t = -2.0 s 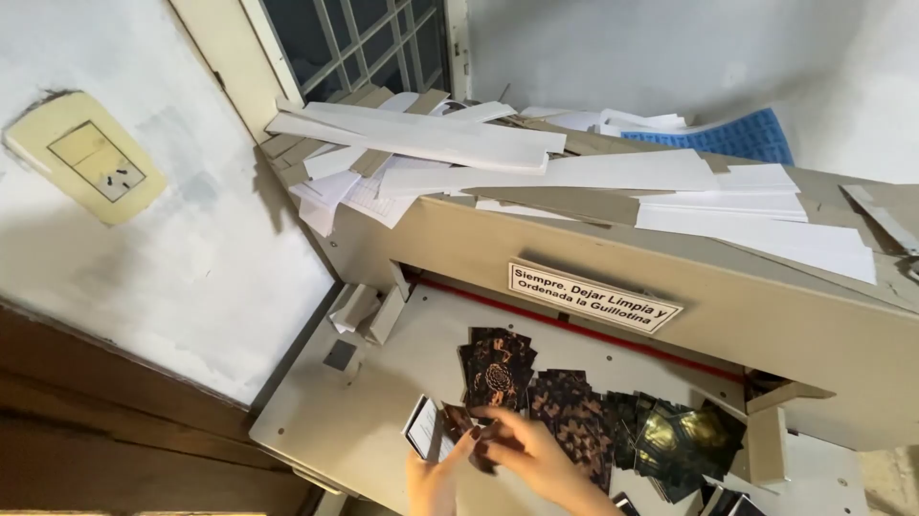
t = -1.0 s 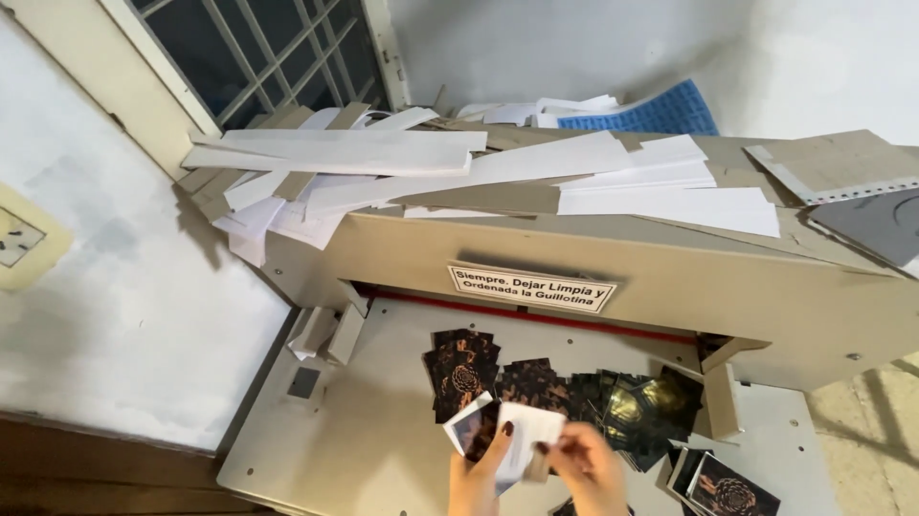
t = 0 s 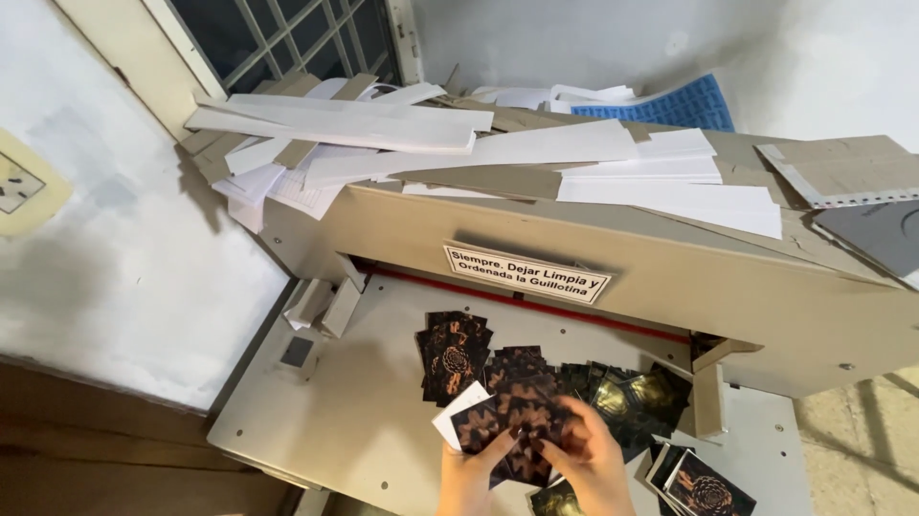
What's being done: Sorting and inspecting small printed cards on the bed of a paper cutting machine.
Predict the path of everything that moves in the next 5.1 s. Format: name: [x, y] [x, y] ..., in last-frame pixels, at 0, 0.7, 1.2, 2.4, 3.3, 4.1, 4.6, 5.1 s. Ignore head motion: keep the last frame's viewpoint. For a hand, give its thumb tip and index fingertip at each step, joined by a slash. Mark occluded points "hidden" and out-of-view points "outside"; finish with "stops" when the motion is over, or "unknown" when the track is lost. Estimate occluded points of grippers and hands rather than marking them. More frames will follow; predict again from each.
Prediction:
handful of mixed printed cards: [505, 427] [504, 424] [493, 420] [451, 409] [525, 430] [556, 444] [556, 433] [517, 419]
left hand: [516, 428]/[493, 405] [498, 410]/[475, 394] [499, 410]/[473, 390] [453, 410]/[436, 396] [527, 500]/[528, 491] [580, 481]/[535, 423] [549, 464]/[545, 434] [520, 441]/[510, 431]
right hand: [540, 442]/[554, 399] [576, 436]/[585, 415] [520, 429]/[522, 422] [584, 476]/[593, 468] [580, 419]/[576, 399] [574, 465]/[581, 441] [583, 428]/[590, 398] [537, 428]/[545, 389]

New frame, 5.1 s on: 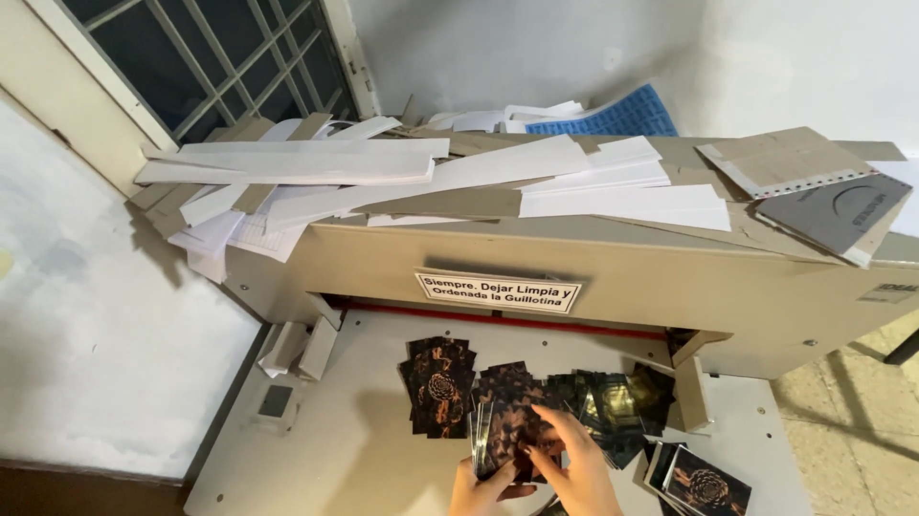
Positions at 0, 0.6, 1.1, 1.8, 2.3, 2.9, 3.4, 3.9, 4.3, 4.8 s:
handful of mixed printed cards: [510, 439] [505, 445] [504, 455] [501, 456] [486, 459] [567, 431] [599, 419] [600, 422] [588, 425] [569, 426]
left hand: [516, 461]/[504, 452] [475, 444]/[496, 450] [486, 448]/[522, 434] [480, 448]/[520, 455] [470, 450]/[496, 448] [565, 435]/[509, 437] [588, 426]/[556, 430] [591, 409]/[573, 422] [573, 427]/[577, 425] [546, 429]/[501, 389]
right hand: [530, 445]/[534, 404] [527, 453]/[535, 415] [507, 511]/[518, 423] [506, 504]/[533, 413] [520, 446]/[514, 430] [614, 440]/[614, 427] [651, 435]/[655, 432] [642, 442]/[663, 445] [633, 454]/[630, 433] [621, 444]/[630, 431]

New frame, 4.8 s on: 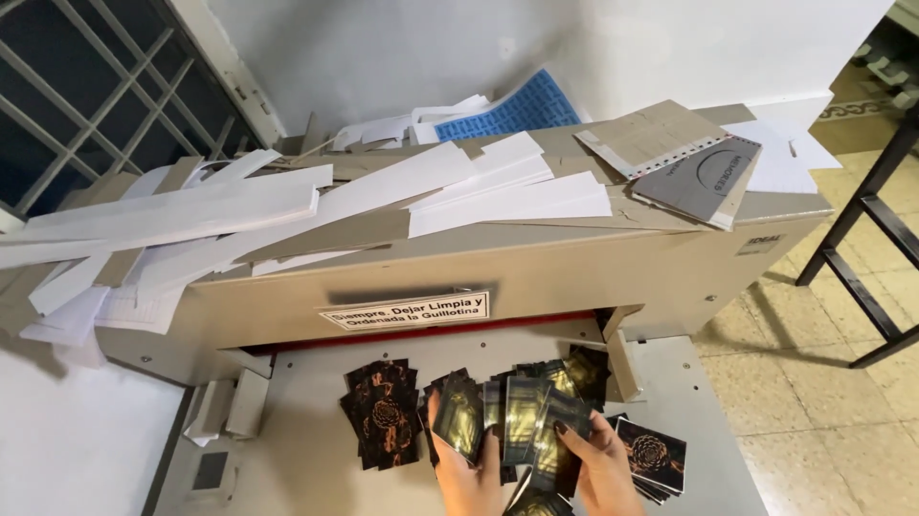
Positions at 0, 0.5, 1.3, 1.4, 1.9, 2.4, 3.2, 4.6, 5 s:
stack of brown patterned cards: [438, 401] [438, 401] [438, 401] [438, 401] [438, 401] [438, 401] [459, 415] outside [446, 503]
handful of mixed printed cards: [513, 423] [616, 417] [593, 402] [597, 400] [589, 399] hidden hidden hidden hidden
small pile of green-gold cards: [538, 502] [538, 502] [538, 502] [538, 502] [538, 502] [538, 502] outside [579, 515] [579, 515]
left hand: [488, 433]/[439, 403] [547, 408]/[521, 422] [567, 392]/[549, 410] [559, 390]/[563, 403] [535, 387]/[513, 368] [513, 473]/[489, 418] [505, 443]/[478, 396] outside/[435, 503] [436, 498]/[421, 454]
right hand: [565, 428]/[572, 413] [638, 423]/[648, 415] [623, 403]/[630, 401] [627, 401]/[632, 398] [634, 402]/[642, 389] [584, 489]/[615, 426] outside/[554, 491] outside [476, 510]/outside

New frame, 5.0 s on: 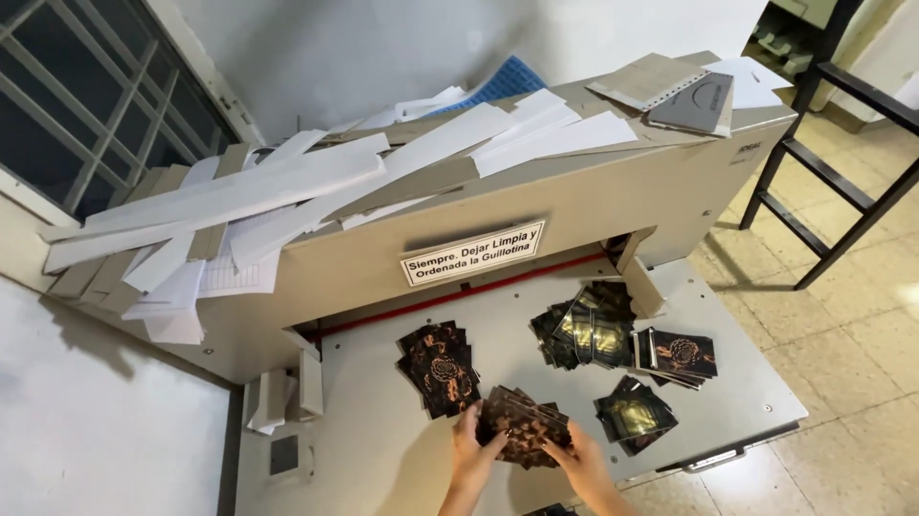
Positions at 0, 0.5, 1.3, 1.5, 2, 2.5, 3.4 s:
stack of brown patterned cards: [523, 426] [522, 429] [532, 427] [536, 429] [541, 423] [536, 420] [530, 359]
left hand: [507, 430]/[480, 401] [518, 444]/[507, 411] [520, 410]/[522, 421] [515, 418]/[520, 415] [512, 412]/[527, 419] [517, 417]/[517, 407] [508, 358]/[506, 336]
right hand: [540, 437]/[563, 446] [537, 430]/[552, 392] [546, 405]/[549, 424] [554, 414]/[542, 417] [549, 403]/[538, 420] [534, 410]/[524, 411] [540, 392]/[549, 366]

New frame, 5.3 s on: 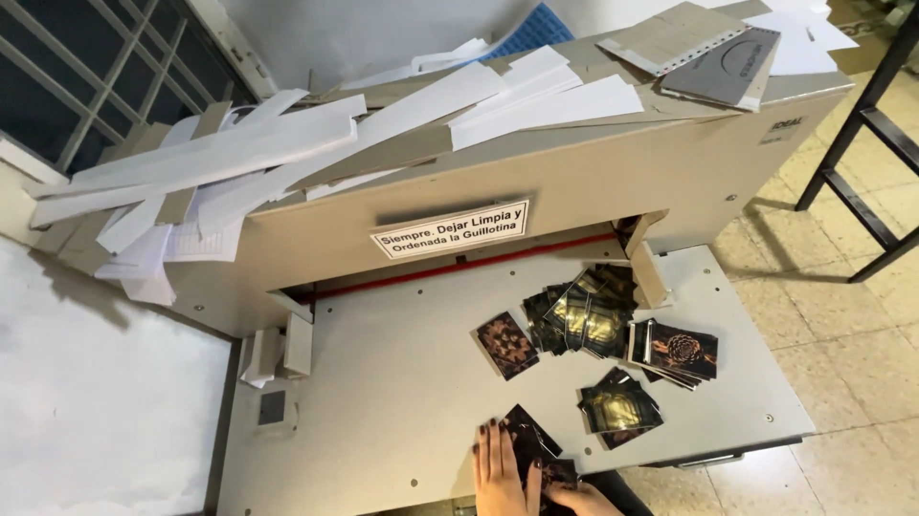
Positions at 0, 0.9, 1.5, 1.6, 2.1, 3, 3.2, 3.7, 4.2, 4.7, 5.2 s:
stack of black dreamcatcher cards: [534, 456] [511, 419] [518, 413] [518, 410] [516, 415] [424, 340] stops
large pile of green-gold cards: [582, 311] [582, 311] [582, 311] [582, 311] [582, 311] [582, 311] [582, 311] [605, 318] [612, 312] [575, 331] [571, 370]
few green-gold cards: hidden hidden hidden hidden hidden [653, 343] [653, 343] [651, 345] [650, 347] [648, 349] [670, 370]
left hand: [539, 457]/[502, 425] [498, 420]/[481, 389] [499, 403]/[509, 396] [499, 402]/[511, 398] [512, 421]/[491, 403] [464, 323]/[467, 284] [583, 325]/[541, 286] [600, 328]/[554, 309] [614, 320]/[574, 304] [574, 340]/[524, 342] [570, 379]/[520, 380]
right hand: [547, 499]/[540, 505] [523, 426]/[512, 414] [516, 417]/[518, 398] [526, 405]/[523, 410] [538, 395]/[524, 394] [665, 344]/[700, 311] [663, 361]/[670, 329] [616, 365]/[641, 336] [638, 380]/[645, 341] [656, 374]/[631, 314] [657, 379]/[633, 334]

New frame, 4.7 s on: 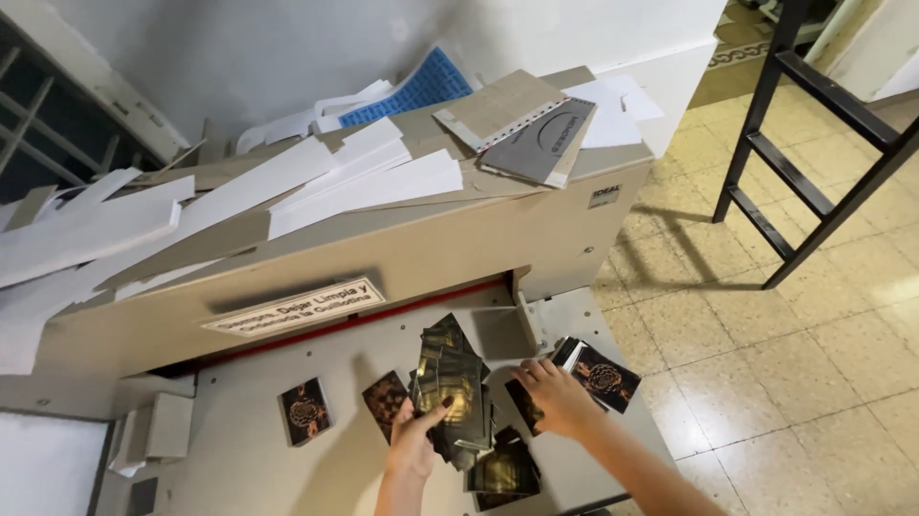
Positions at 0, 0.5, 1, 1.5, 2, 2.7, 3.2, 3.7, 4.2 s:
large pile of green-gold cards: [451, 393] [443, 437] [422, 435] [442, 427] [420, 444] [444, 443] [472, 442] [472, 401] [484, 353]
few green-gold cards: [527, 403] [548, 424] [548, 427] [553, 426] [552, 431] [592, 452] [569, 469] [500, 422] hidden
left hand: [445, 404]/[407, 404] [437, 448]/[401, 446] [414, 452]/[400, 433] [432, 433]/[397, 441] [417, 453]/[404, 437] [439, 454]/[429, 434] [462, 450]/[443, 444] [469, 436]/[457, 421] [447, 379]/[433, 375]
right hand: [537, 428]/[511, 367] [536, 434]/[516, 386] [553, 452]/[533, 387] [558, 450]/[537, 380] [540, 472]/[533, 409] [639, 503]/[582, 460] [600, 428]/[592, 400] [550, 443]/[512, 394] [494, 370]/[501, 347]

